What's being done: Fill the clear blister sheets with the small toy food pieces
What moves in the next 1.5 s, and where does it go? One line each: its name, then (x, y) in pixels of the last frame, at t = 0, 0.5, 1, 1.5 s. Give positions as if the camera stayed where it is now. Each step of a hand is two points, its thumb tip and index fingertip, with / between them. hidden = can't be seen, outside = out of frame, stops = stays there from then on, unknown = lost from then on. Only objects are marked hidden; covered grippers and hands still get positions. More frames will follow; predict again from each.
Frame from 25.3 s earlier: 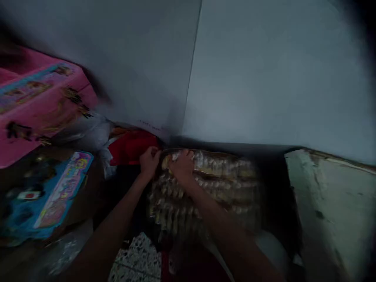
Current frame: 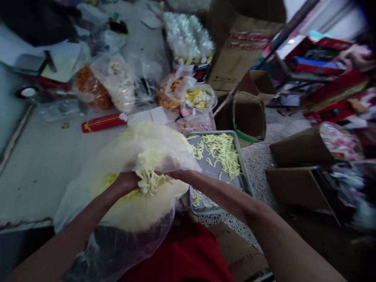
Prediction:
large plastic bag of yellow toy fries: (126, 184) (149, 177) stops
handful of yellow toy fries: (150, 179) (238, 165) (218, 152) hidden

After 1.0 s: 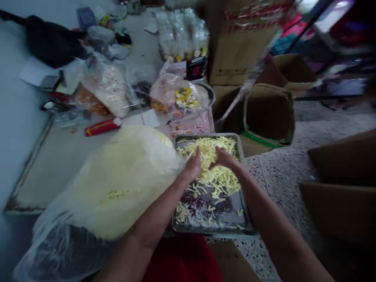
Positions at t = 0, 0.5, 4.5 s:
large plastic bag of yellow toy fries: (117, 184) (116, 183) (121, 168)
left hand: (203, 171)/(201, 148) (131, 203)/(140, 197) (204, 158)/(205, 159)
right hand: (214, 167)/(215, 149) (142, 207)/(138, 204) (223, 176)/(224, 180)

